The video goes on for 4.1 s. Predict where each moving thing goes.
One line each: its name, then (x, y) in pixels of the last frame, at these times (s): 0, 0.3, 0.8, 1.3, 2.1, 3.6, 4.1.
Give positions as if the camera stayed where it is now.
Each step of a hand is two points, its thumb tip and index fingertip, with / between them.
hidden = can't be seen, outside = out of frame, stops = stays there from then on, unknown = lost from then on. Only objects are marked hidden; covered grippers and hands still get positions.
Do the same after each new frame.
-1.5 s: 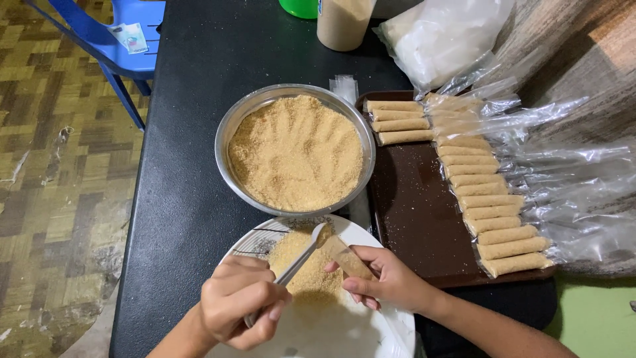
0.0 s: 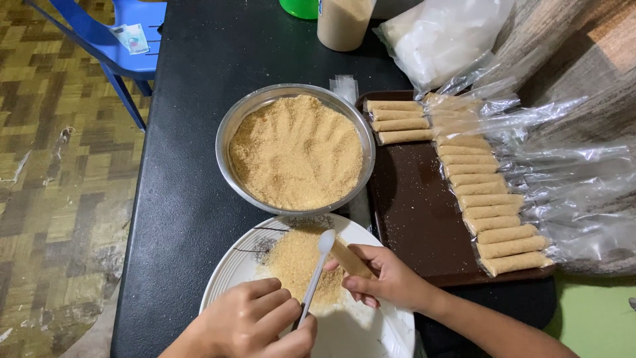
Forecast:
gray measuring spoon: (313, 282) (300, 278) (266, 206) (273, 199) (266, 204) (259, 206) (261, 234)
clear plastic sleeve of tan powder: (352, 263) (352, 262) (382, 276) (363, 275) (362, 271) stops
left hand: (312, 328)/(305, 320) (297, 337)/(282, 314) (258, 226)/(271, 219) (268, 204)/(279, 197) (248, 196)/(272, 199) (234, 200)/(259, 206) (233, 236)/(256, 248)
right hand: (342, 281)/(327, 268) (344, 283)/(329, 269) (373, 294)/(356, 281) (349, 288)/(334, 278) (347, 284)/(332, 274) (344, 283)/(330, 269) (341, 286)/(328, 271)

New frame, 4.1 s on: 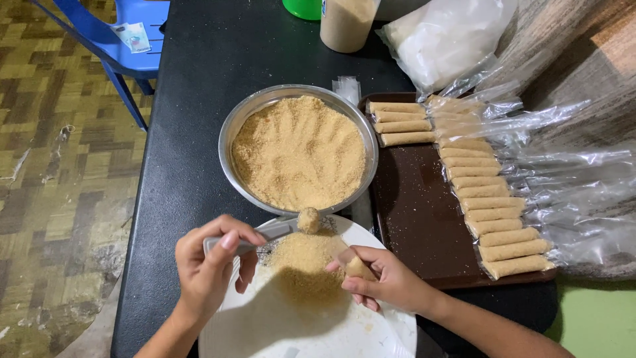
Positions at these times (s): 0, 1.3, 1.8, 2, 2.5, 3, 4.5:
gray measuring spoon: (263, 233) (294, 272) (303, 276) (308, 277) (313, 282) (282, 266) (260, 199)
clear plastic sleeve of tan powder: (359, 270) (352, 265) (353, 264) (353, 264) (353, 265) (383, 281) (366, 266)
left hand: (236, 235)/(259, 246) (276, 300)/(296, 293) (287, 326)/(302, 299) (296, 326)/(302, 302) (312, 311)/(303, 315) (261, 299)/(281, 291) (234, 195)/(258, 201)
right hand: (342, 285)/(329, 270) (344, 286)/(328, 269) (345, 285)/(329, 268) (344, 285)/(328, 267) (342, 286)/(327, 270) (376, 311)/(378, 302) (354, 284)/(335, 268)

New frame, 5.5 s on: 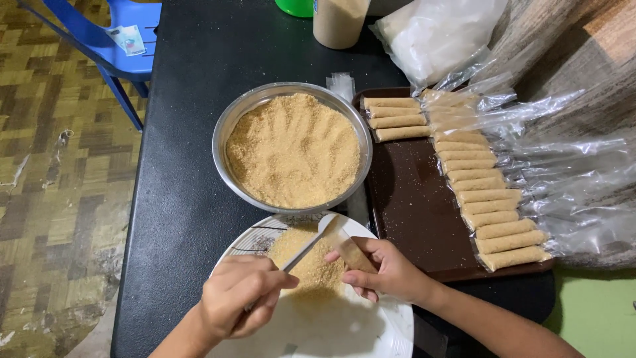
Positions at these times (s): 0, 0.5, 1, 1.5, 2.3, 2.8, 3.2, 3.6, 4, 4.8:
gray measuring spoon: (294, 260) (303, 263) (272, 237) (254, 219) (251, 221) (251, 220) (254, 222) (259, 223) (256, 216) (257, 217)
clear plastic sleeve of tan powder: (356, 257) (354, 255) (363, 259) (427, 227) (433, 251) (446, 225) (444, 209) (434, 197) (401, 145) (403, 147)
left hand: (274, 284)/(293, 280) (280, 314)/(299, 288) (238, 248)/(263, 253) (218, 222)/(243, 233) (220, 218)/(243, 230) (222, 218)/(244, 229) (221, 222)/(245, 233) (229, 220)/(250, 233) (224, 216)/(247, 223) (224, 211)/(249, 215)
right hand: (342, 278)/(328, 260) (344, 277)/(328, 259) (355, 281)/(338, 264) (422, 251)/(389, 240) (498, 182)/(468, 199) (530, 119)/(481, 130) (476, 186)/(466, 156) (463, 182)/(459, 181) (429, 149)/(439, 147) (401, 216)/(404, 209)

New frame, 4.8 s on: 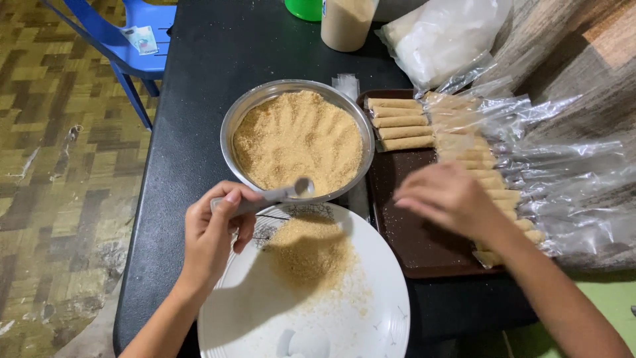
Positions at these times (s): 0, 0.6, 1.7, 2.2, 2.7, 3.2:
left hand: (234, 191)/(257, 197) (267, 209)/(280, 194) stops
right hand: (402, 207)/(406, 201) (365, 210)/(368, 193) (365, 217)/(363, 198) (360, 218)/(361, 202) (360, 219)/(360, 206) (355, 207)/(357, 203)

